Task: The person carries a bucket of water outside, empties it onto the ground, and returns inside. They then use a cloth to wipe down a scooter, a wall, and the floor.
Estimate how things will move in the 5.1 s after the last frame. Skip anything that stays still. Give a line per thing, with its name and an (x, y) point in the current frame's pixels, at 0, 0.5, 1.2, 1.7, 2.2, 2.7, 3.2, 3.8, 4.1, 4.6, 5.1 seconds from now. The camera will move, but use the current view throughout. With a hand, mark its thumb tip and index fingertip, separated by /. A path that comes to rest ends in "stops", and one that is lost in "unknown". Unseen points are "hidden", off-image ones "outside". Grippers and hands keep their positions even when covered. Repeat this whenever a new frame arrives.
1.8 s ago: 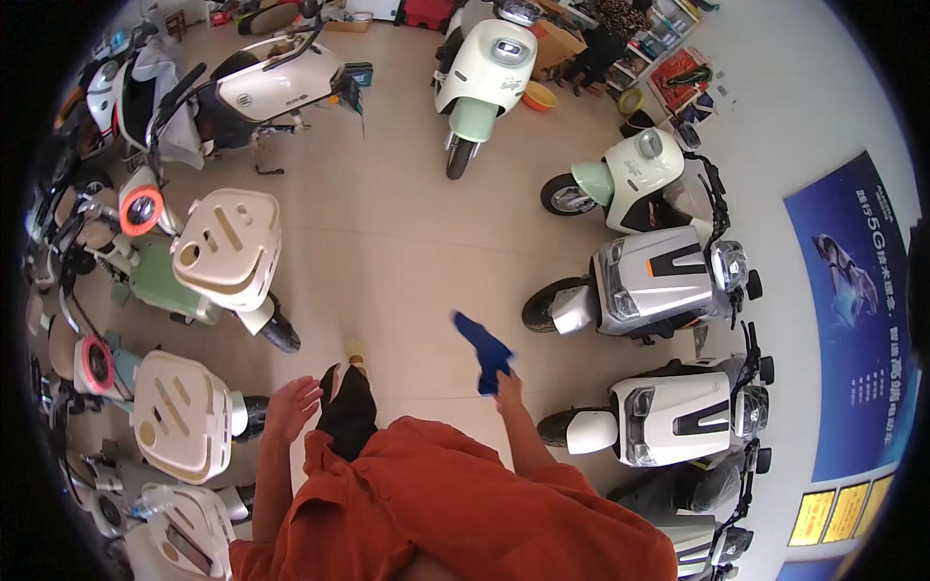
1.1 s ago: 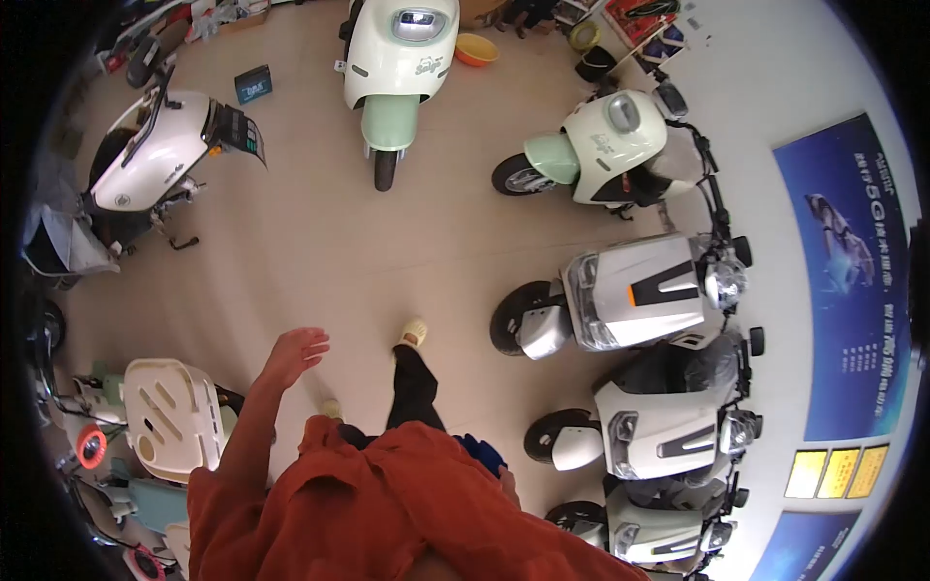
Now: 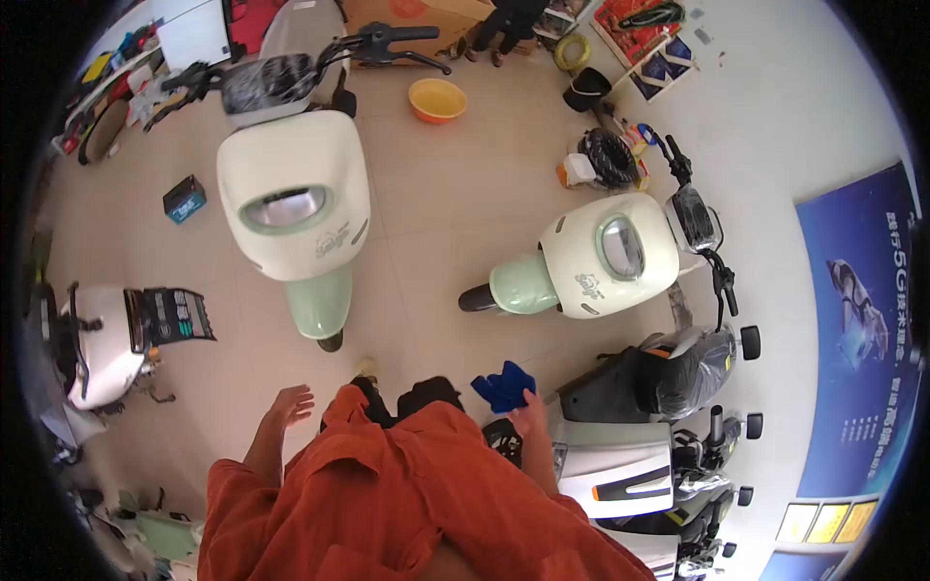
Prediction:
blue cleaning cloth: (503, 388) (503, 318) (528, 198) (523, 142) (489, 146) (489, 146) (488, 144) (497, 108) (528, 131) (497, 122) (497, 147)
left hand: (306, 388)/(311, 391) (400, 235)/(400, 243) (442, 118)/(437, 125) (448, 103)/(439, 114) (497, 90)/(491, 98) (522, 102)/(519, 104) (519, 119)/(517, 118) (511, 108)/(510, 106) stops
right hand: (528, 390)/(525, 382) (535, 274)/(535, 271) (561, 134)/(560, 134) (552, 95)/(552, 87) (556, 125)/(552, 126) (522, 132)/(525, 132) (490, 153)/(486, 144) (490, 107)/(493, 102) (517, 127)/(522, 123) (495, 125)/(497, 118) (503, 155)/(499, 149)

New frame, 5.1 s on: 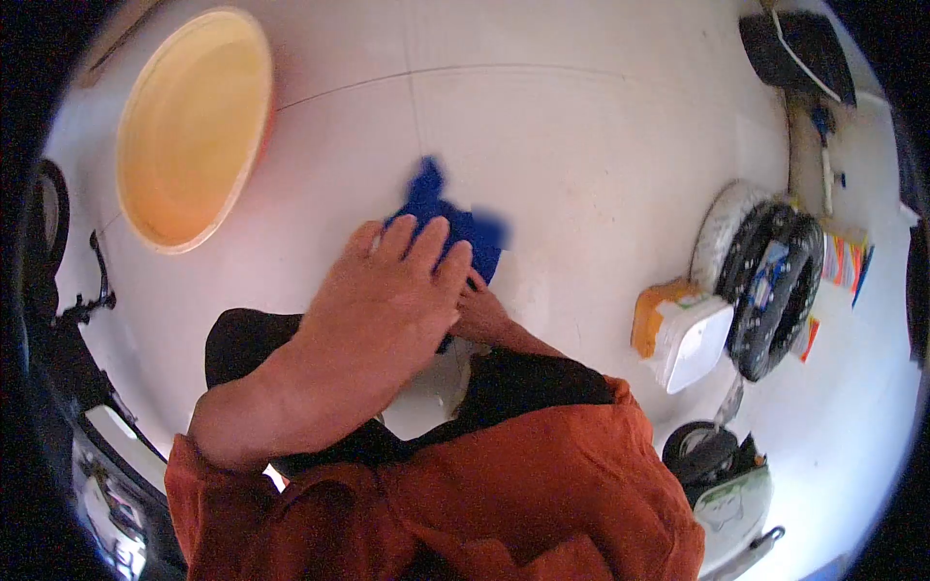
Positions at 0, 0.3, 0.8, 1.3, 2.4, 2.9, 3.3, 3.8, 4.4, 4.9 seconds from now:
blue cleaning cloth: (448, 235) (610, 216) (495, 187) (646, 218) (592, 354) (641, 210) (502, 217) (452, 205) (640, 229) (660, 228)
left hand: (441, 318)/(457, 252) (444, 324)/(469, 259) (472, 317)/(500, 258) (431, 329)/(467, 267) (431, 350)/(456, 313) (438, 383)/(455, 340) (446, 388)/(466, 336) (477, 387)/(495, 335) (482, 378)/(500, 334) (482, 363)/(503, 319)
right hand: (446, 312)/(438, 279) (588, 240)/(608, 217) (477, 253)/(481, 215) (613, 207)/(638, 203) (553, 360)/(579, 349) (608, 192)/(639, 189) (515, 266)/(521, 233) (436, 290)/(434, 261) (597, 236)/(618, 225) (637, 245)/(651, 236)

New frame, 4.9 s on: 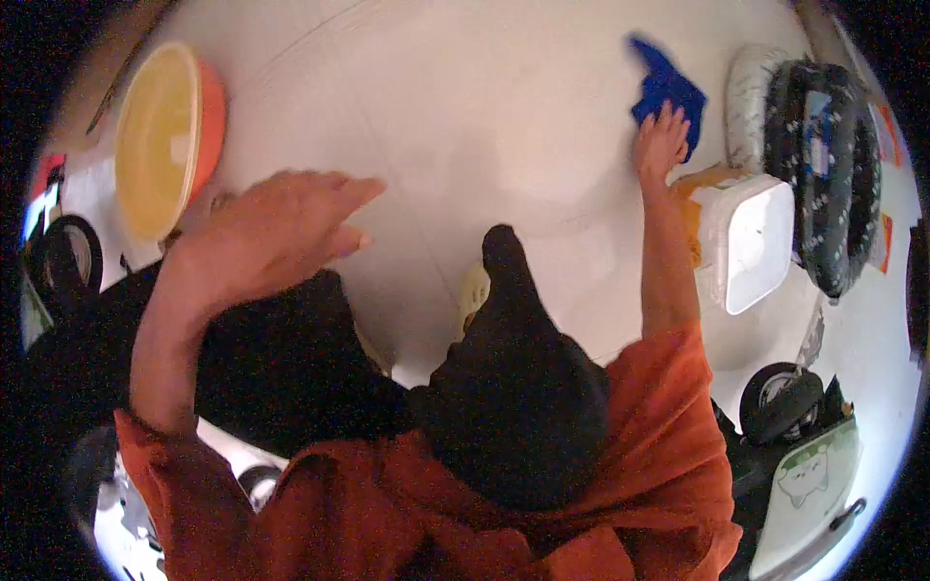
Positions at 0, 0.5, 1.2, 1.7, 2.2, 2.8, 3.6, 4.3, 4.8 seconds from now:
blue cleaning cloth: (668, 102) (410, 232) (561, 150) (361, 307) (426, 8) (396, 146) (500, 96) (604, 70) (692, 49)
left hand: (351, 244)/(373, 185) (333, 248)/(358, 189) (346, 291)/(366, 222) (370, 280)/(376, 232) (322, 273)/(328, 220) (330, 302)/(348, 238) (346, 297)/(362, 233) (364, 257)/(378, 204) (375, 142)/(374, 128)
right hand: (643, 122)/(656, 109) (448, 264)/(426, 250) (507, 158)/(541, 130) (380, 308)/(357, 289) (425, 50)/(426, 16) (397, 240)/(380, 215) (471, 159)/(462, 138) (535, 84)/(543, 61) (667, 67)/(681, 56)

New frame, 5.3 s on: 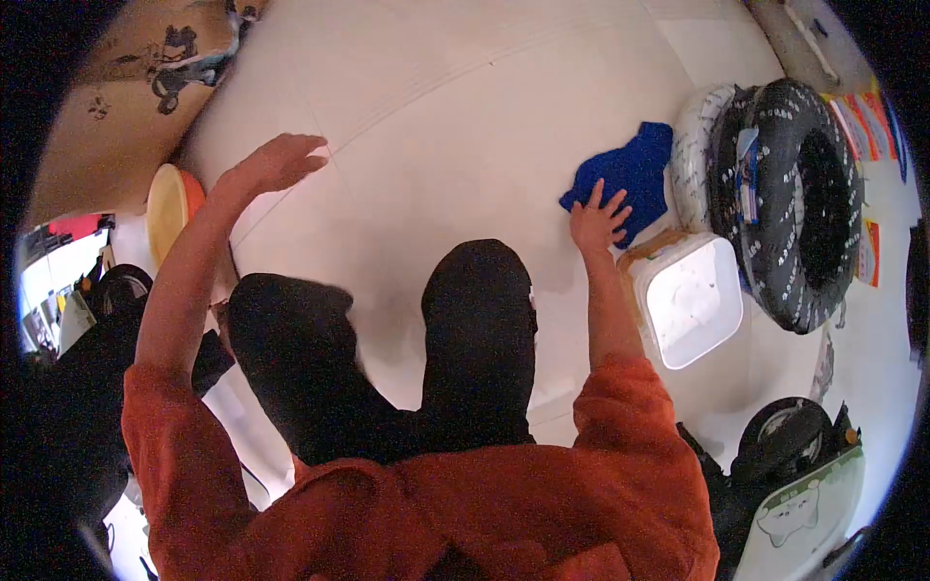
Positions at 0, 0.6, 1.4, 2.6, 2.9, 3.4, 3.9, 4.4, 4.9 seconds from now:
blue cleaning cloth: (623, 184) (628, 143) (555, 27) outside outside (454, 36) (542, 25) (416, 9) (579, 24)
left hand: (323, 163)/(325, 143) (471, 87)/(456, 59) (470, 64)/(447, 34) (486, 57)/(444, 27) (480, 59)/(444, 27) (360, 97)/(350, 100) (382, 130)/(359, 151) (357, 131)/(342, 153) (362, 134)/(343, 158)
right hand: (577, 206)/(604, 182) (595, 178)/(606, 134) (529, 72)/(533, 30) outside (516, 45)/(506, 22) (466, 66)/(444, 48) (519, 65)/(516, 47) (421, 37)/(405, 22) (543, 51)/(550, 31)

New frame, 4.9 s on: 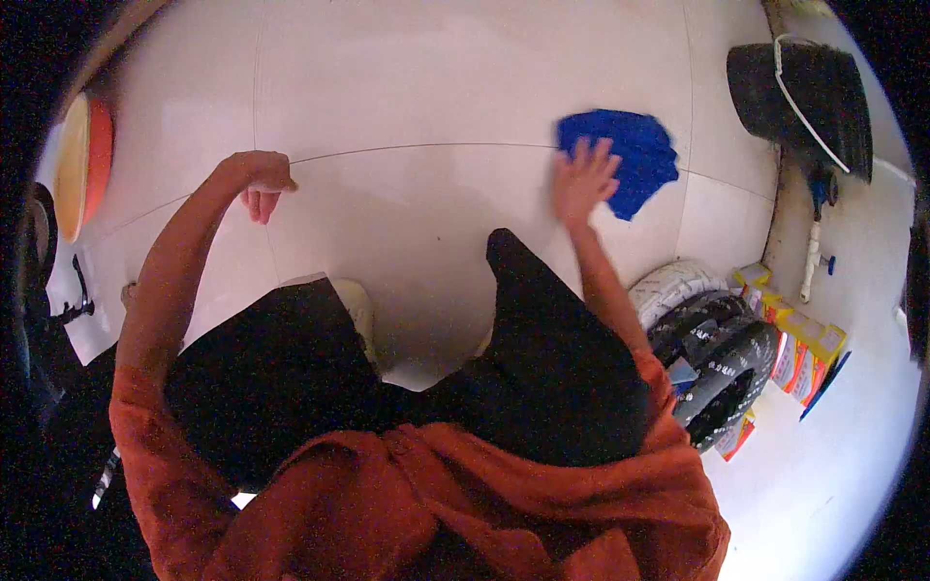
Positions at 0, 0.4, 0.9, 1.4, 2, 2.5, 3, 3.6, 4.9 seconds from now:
blue cleaning cloth: (619, 155) (516, 108) (589, 199) (372, 129) (325, 274) (704, 215) outside outside outside
left hand: (298, 184)/(266, 212) (311, 191)/(279, 218) (290, 187)/(269, 209) (264, 172)/(248, 201) (250, 209)/(226, 243) (237, 177)/(215, 161) unknown
right hand: (558, 159)/(582, 139) (515, 153)/(508, 121) (544, 214)/(555, 193) (417, 157)/(395, 132) (374, 320)/(351, 306) (660, 190)/(674, 186) (384, 39)/(389, 10) (328, 14)/(324, 13) outside

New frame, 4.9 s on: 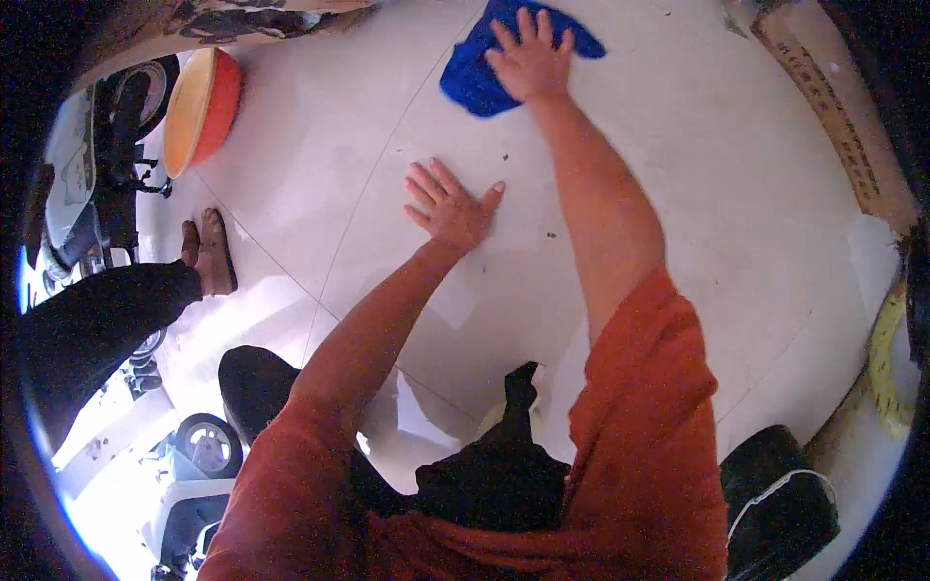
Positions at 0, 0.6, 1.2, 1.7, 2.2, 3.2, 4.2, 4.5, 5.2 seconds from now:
blue cleaning cloth: (510, 55) (769, 135) (581, 143) (802, 220) (650, 179) (810, 334) (481, 291) (593, 180) (421, 406)
right hand: (494, 53)/(504, 22) (756, 106)/(780, 107) (571, 175)/(578, 130) (790, 206)/(811, 200) (602, 210)/(629, 153) (799, 320)/(821, 330) (443, 319)/(438, 277) (550, 190)/(579, 141) (412, 423)/(408, 401)

